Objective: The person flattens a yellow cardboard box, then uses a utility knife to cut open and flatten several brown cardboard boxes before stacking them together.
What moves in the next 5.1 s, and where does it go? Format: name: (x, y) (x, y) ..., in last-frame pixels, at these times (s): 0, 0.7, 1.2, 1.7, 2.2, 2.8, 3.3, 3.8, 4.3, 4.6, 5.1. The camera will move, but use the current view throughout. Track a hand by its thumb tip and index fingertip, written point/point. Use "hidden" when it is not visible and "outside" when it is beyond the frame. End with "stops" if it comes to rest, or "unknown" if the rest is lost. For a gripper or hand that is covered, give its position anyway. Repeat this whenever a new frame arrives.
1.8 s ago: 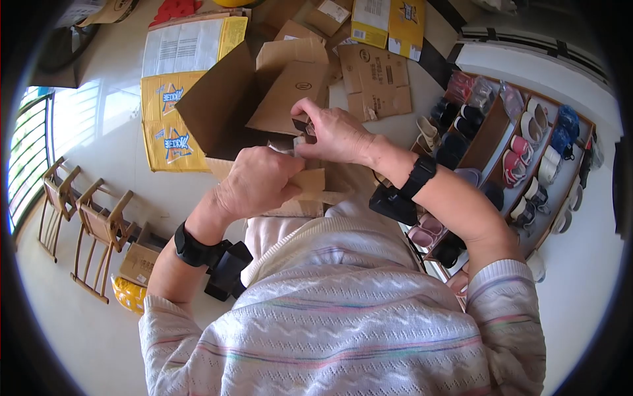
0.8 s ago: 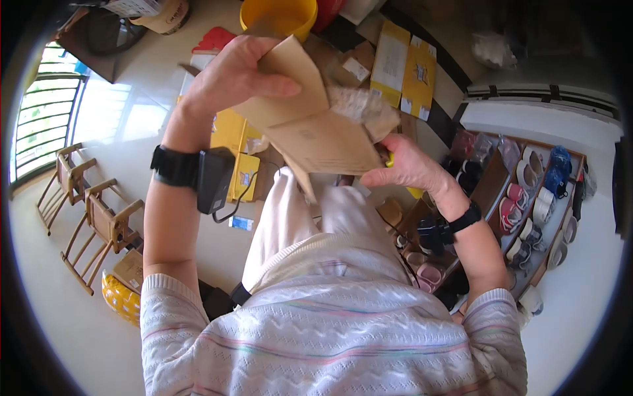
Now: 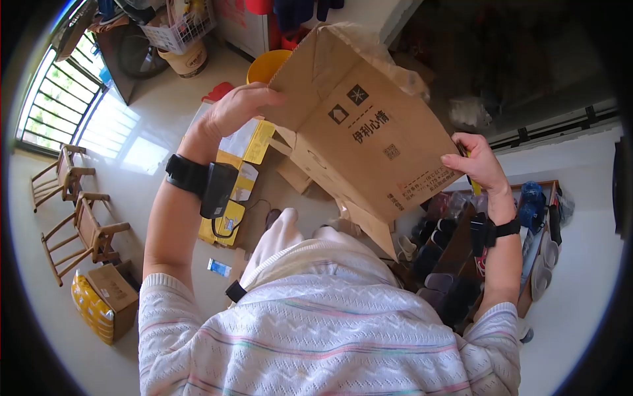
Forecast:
brown cardboard box printed 伊利心情: (361, 134) (347, 185) (304, 207) (334, 179) (253, 107) (192, 132) (229, 155) (234, 159) (237, 161) stops
yellow utility knife: (471, 176) (429, 185) (404, 209) (381, 151) (283, 52) hidden hidden hidden (276, 78) (280, 82) (286, 85)
left hand: (278, 112)/(288, 117) (293, 181)/(313, 204) (269, 190)/(283, 209) (214, 183)/(223, 183) (219, 189)/(226, 192) (193, 220)/(199, 218) (215, 241)/(212, 242) (233, 231)/(238, 234) (233, 228)/(242, 231) (238, 226)/(247, 233) (238, 223)/(246, 228)
right hand: (443, 160)/(448, 157) (406, 195)/(414, 153) (361, 238)/(343, 206) (364, 161)/(365, 153) (274, 74)/(274, 67) (197, 71)/(199, 70) (234, 79)/(234, 79) (257, 80)/(266, 76) (258, 83)/(270, 79) stops

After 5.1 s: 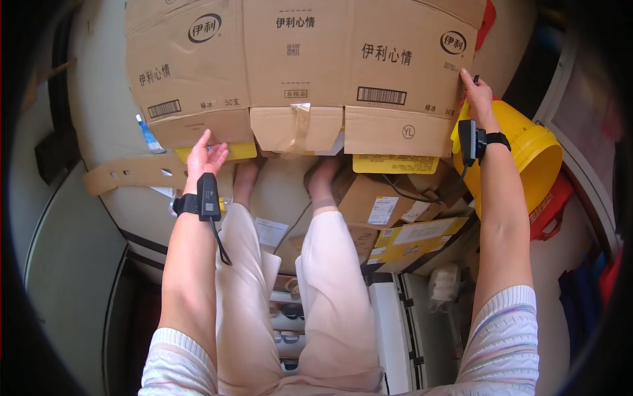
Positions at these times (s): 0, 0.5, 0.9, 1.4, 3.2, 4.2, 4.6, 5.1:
brown cardboard box printed 伊利牧场 小布丁: (345, 227) (345, 227) (345, 227) (345, 227) (345, 227) (344, 227) (359, 254) (394, 275)
yellow utility knife: (466, 111) (451, 142) (376, 165) (372, 162) (281, 277) (299, 285) (330, 295) (373, 299)
left hand: (207, 129)/(210, 140) (293, 162)/(285, 152) (305, 164)/(302, 162) (286, 48)/(284, 44) (315, 194)/(319, 194) (331, 209)/(327, 206) (346, 255)/(344, 255) (373, 292)/(376, 277)
right hand: (461, 69)/(461, 81) (448, 92)/(456, 82) (352, 126)/(358, 103) (352, 128)/(359, 103) (284, 269)/(282, 260) (302, 279)/(303, 272) (326, 283)/(340, 285) (372, 294)/(375, 295)

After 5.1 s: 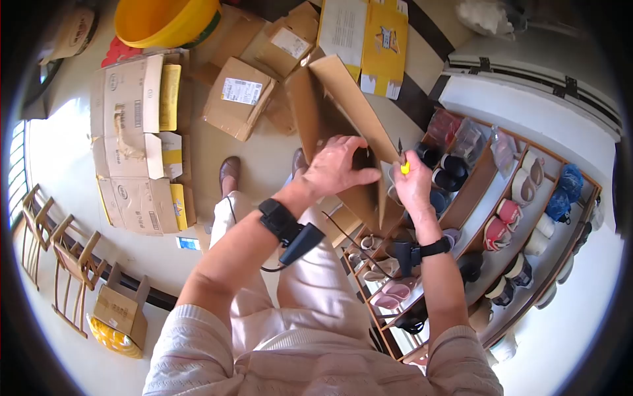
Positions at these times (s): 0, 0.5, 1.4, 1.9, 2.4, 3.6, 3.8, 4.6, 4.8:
brown cardboard box printed 伊利牧场 小布丁: (344, 134) (291, 168) (199, 215) (104, 239) (143, 284) (153, 300) (151, 297) (159, 296) (158, 292)
yellow utility knife: (405, 168) (431, 190) (448, 240) (221, 315) (212, 319) (144, 258) (143, 253) (156, 299) (147, 286)
left hand: (367, 173)/(358, 150) (269, 246)/(270, 201) (125, 239)/(128, 228) (114, 284)/(115, 267) unknown
right hand: (395, 165)/(401, 160) (406, 176)/(415, 166) (379, 236)/(398, 202) (202, 314)/(166, 279) (197, 319)/(207, 319) (142, 271)/(141, 253) (146, 271)/(137, 247) (141, 314)/(139, 289) (141, 304)/(148, 288)

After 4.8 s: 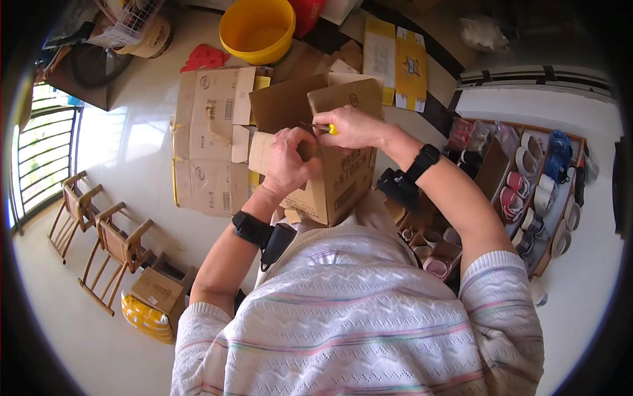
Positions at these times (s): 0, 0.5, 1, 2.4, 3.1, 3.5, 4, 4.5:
brown cardboard box printed 伊利牧场 小布丁: (318, 150) (318, 150) (315, 146) (344, 126) (326, 113) (359, 160) (372, 158) (401, 91)
yellow utility knife: (330, 129) (325, 139) (336, 133) (373, 145) (342, 118) (365, 138) (386, 125) (450, 92)
left hand: (313, 158)/(310, 143) (321, 164)/(318, 155) (316, 176)/(310, 170) (322, 202)/(324, 176) (315, 155)/(310, 152) (339, 191)/(338, 188) (350, 208)/(350, 209) (305, 212)/(302, 211)
right hand: (319, 141)/(322, 138) (322, 144)/(326, 135) (329, 138)/(335, 130) (346, 144)/(341, 140) (339, 126)/(345, 116) (363, 154)/(363, 139) (383, 142)/(387, 128) (438, 104)/(447, 92)

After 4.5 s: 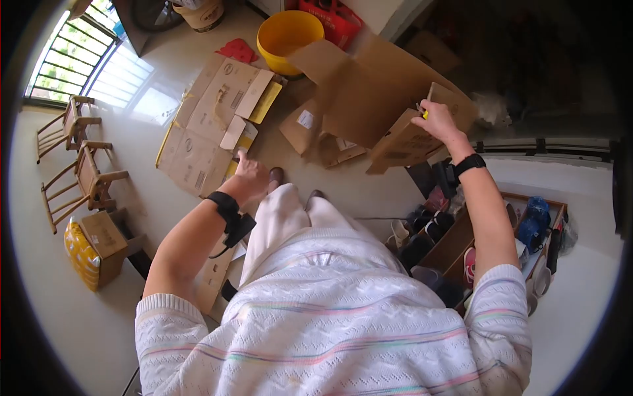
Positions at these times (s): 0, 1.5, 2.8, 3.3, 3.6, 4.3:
brown cardboard box printed 伊利牧场 小布丁: (381, 104) (449, 167) (239, 51) (161, 70) (165, 82) (216, 122)
yellow utility knife: (424, 114) hidden (318, 55) (186, 40) (205, 49) (276, 65)
left hand: (263, 187)/(261, 186) (314, 129)/(318, 132) (240, 74)/(240, 40) (164, 135)/(167, 129) (179, 172)/(199, 172) (213, 189)/(213, 191)
right hand: (411, 122)/(422, 114) (533, 156)/(526, 158) outside/(272, 7) (175, 32)/(178, 27) (188, 29)/(189, 26) (266, 67)/(264, 65)

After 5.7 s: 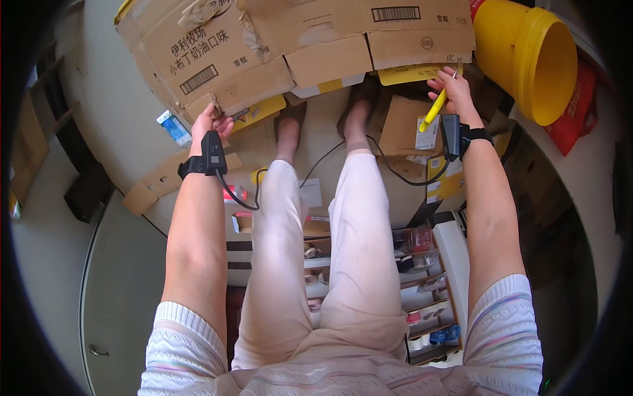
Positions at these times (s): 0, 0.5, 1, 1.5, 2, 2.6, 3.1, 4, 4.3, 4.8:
brown cardboard box printed 伊利牧场 小布丁: (297, 40) outside stops
yellow utility knife: (438, 102) (453, 142) (441, 165) (188, 1) outside outside hidden outside outside outside
large flattened yellow and white box: (331, 86) (331, 86) (331, 86) outside outside (279, 12) (306, 17) (308, 12) outside outside
left hand: (213, 103)/(218, 110) (135, 157)/(139, 162) unknown
right hand: (439, 72)/(442, 69) (445, 115)/(443, 103) (421, 129)/(418, 116) (176, 4)/outside outside outside outside outside outside outside

